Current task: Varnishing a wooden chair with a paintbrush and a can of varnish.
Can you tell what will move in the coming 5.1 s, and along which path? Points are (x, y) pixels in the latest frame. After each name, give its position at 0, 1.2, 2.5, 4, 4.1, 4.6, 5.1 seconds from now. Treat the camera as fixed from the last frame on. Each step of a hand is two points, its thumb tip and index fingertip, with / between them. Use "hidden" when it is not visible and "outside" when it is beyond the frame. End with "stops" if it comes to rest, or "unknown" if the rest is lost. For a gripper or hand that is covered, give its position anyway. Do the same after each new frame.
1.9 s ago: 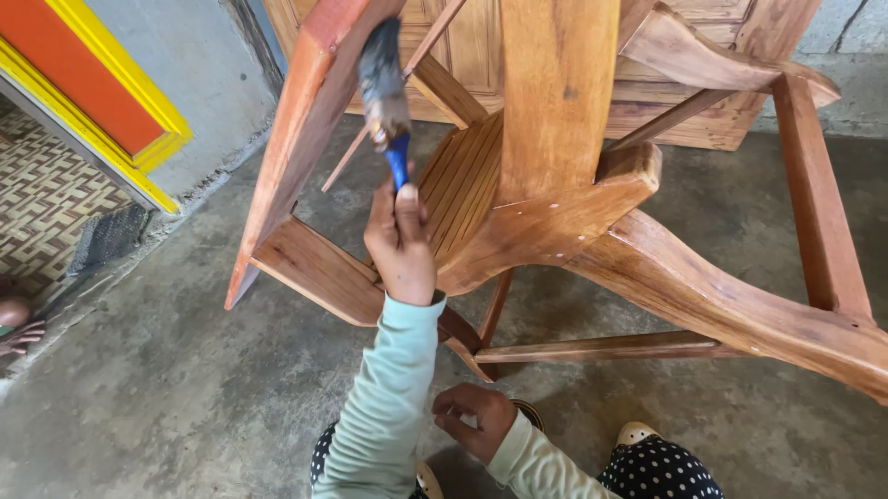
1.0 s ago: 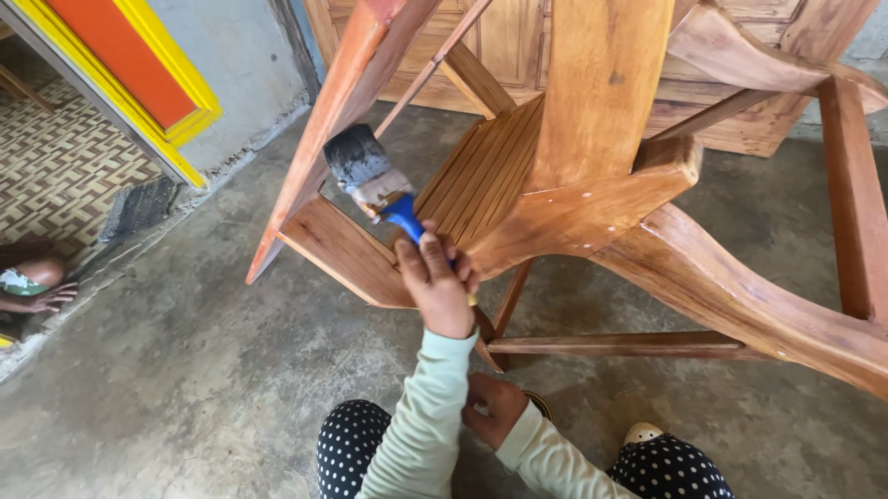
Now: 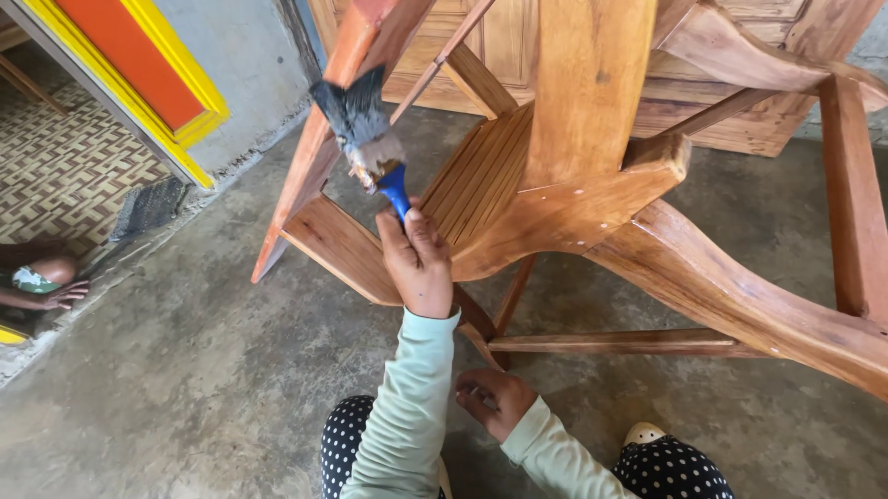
blue-handled paintbrush: (382, 166) (376, 166) (407, 84) (374, 148) (366, 161) (342, 197) (371, 152)
left hand: (415, 213)/(420, 208) (398, 214)/(405, 210) (405, 141)/(396, 120) (383, 195)/(382, 178) (374, 207)/(377, 191) (355, 234)/(357, 224) (379, 206)/(380, 183)

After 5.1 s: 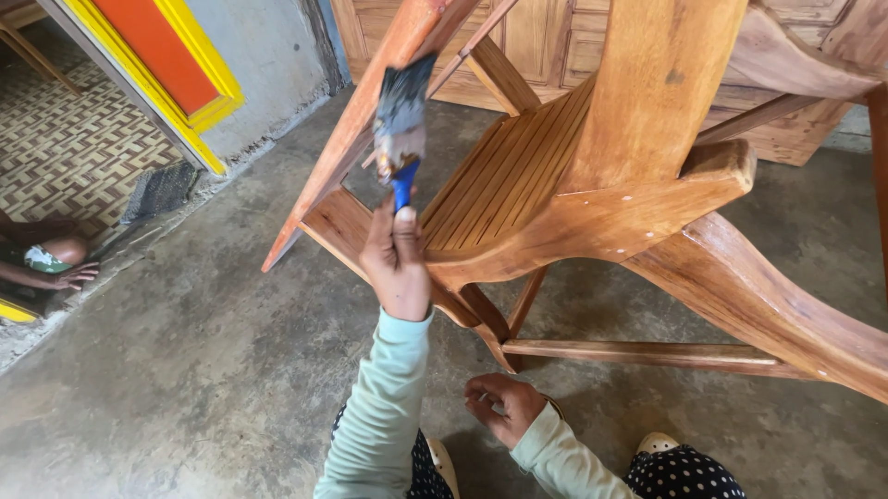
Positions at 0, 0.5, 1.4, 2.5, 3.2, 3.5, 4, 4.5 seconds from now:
blue-handled paintbrush: (401, 155) (393, 170) (524, 58) (502, 81) (389, 182) (394, 255) (414, 317) (491, 376)
left hand: (407, 211)/(409, 187) (400, 222)/(407, 205) (527, 125)/(525, 101) (499, 150)/(508, 133) (402, 225)/(409, 213) (395, 294)/(411, 285) (407, 354)/(421, 345) (464, 403)/(470, 383)
right hand: (470, 406)/(471, 396) (474, 407)/(475, 396) (476, 413)/(475, 401) (480, 414)/(479, 406) (477, 411)/(475, 397) (469, 432)/(472, 414) (487, 459)/(484, 425) (563, 384)/(573, 358)

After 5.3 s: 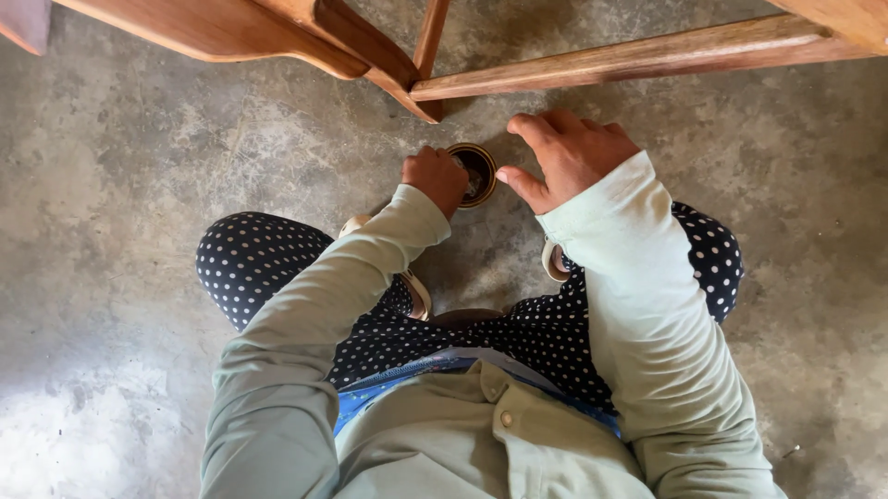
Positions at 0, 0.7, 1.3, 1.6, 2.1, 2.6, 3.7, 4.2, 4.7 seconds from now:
blue-handled paintbrush: (468, 177) hidden hidden hidden hidden hidden (448, 190) (446, 194) (449, 199)
left hand: (448, 183)/(444, 177) (469, 182)/(459, 178) (475, 185)/(461, 179) (474, 184)/(462, 177) (472, 186)/(462, 179) (456, 186)/(453, 183) (432, 203)/(430, 201) (430, 210)/(428, 206) (436, 214)/(433, 208)
right hand: (505, 173)/(519, 125) (503, 174)/(515, 124) (499, 176)/(511, 126) (501, 176)/(515, 126) (502, 177)/(516, 125) (497, 178)/(511, 127) (485, 186)/(495, 139) stops

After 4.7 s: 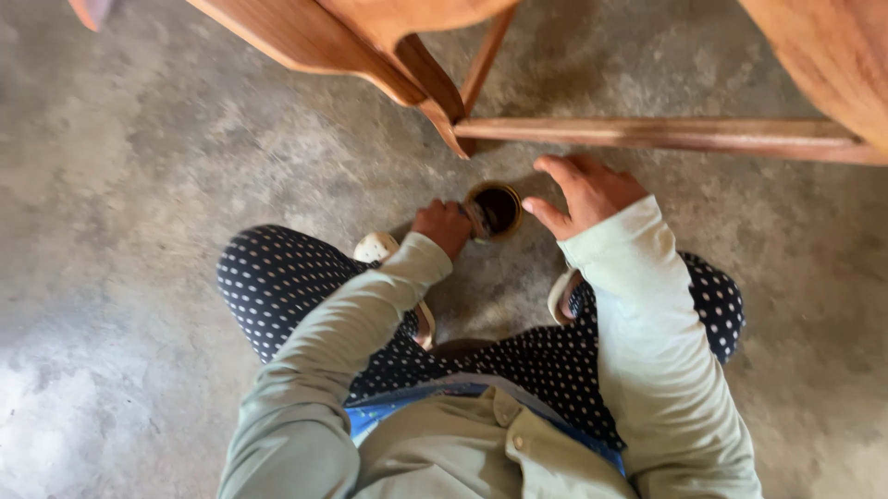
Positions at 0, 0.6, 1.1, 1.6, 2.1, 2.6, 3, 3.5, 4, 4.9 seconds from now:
blue-handled paintbrush: (472, 218) (470, 218) (466, 219) (451, 206) (458, 213) (446, 203) (460, 230) (432, 211) outside outside
left hand: (457, 229)/(455, 224) (453, 223)/(458, 219) (447, 228)/(448, 222) (412, 223)/(433, 211) (424, 226)/(439, 211) (409, 218)/(425, 202) (436, 240)/(448, 229) (407, 247)/(404, 234) (341, 77)/(321, 51) outside
right hand: (530, 203)/(544, 163) (541, 206)/(557, 167) (532, 202)/(549, 161) (550, 175)/(558, 151) (552, 175)/(563, 150) (575, 161)/(569, 143) (574, 163)/(571, 143) (552, 184)/(561, 154) (538, 209)/(547, 171) (526, 232)/(531, 184)

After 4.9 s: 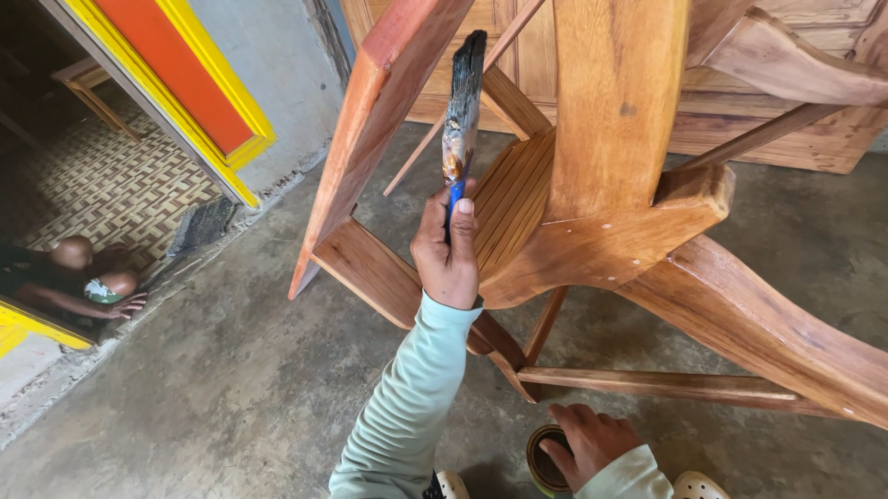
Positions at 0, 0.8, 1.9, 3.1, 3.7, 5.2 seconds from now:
blue-handled paintbrush: (455, 158) (461, 131) (406, 196) (373, 237) (368, 241) (376, 234)
left hand: (466, 202)/(470, 183) (470, 178)/(477, 161) (413, 227)/(422, 215) (383, 259)/(392, 254) (381, 260)/(393, 257) (388, 245)/(400, 242)
right hand: (550, 449)/(554, 407) (552, 445)/(560, 407) (542, 434)/(548, 397) (537, 429)/(545, 394) (534, 426)/(541, 393) (532, 425)/(538, 390)

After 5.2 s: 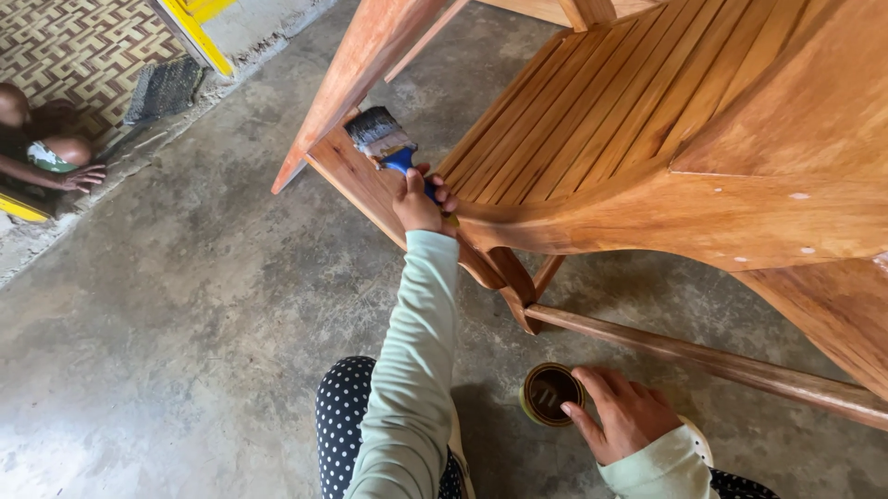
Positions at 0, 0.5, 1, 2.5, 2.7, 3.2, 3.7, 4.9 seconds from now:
blue-handled paintbrush: (395, 152) (378, 163) (391, 159) (630, 71) (669, 31) (494, 101) (402, 135) (354, 178)
left hand: (410, 170)/(426, 167) (399, 179)/(413, 178) (419, 190)/(430, 187) (628, 190)/(632, 152) (643, 177)/(652, 136) (497, 184)/(501, 159) (409, 188)/(426, 183) (367, 208)/(381, 208)
right hand: (570, 408)/(578, 368) (570, 408)/(578, 369) (562, 412)/(571, 375) (571, 437)/(580, 393) (568, 435)/(579, 391) (558, 433)/(567, 395) (546, 417)/(555, 381) (538, 403)/(546, 367)

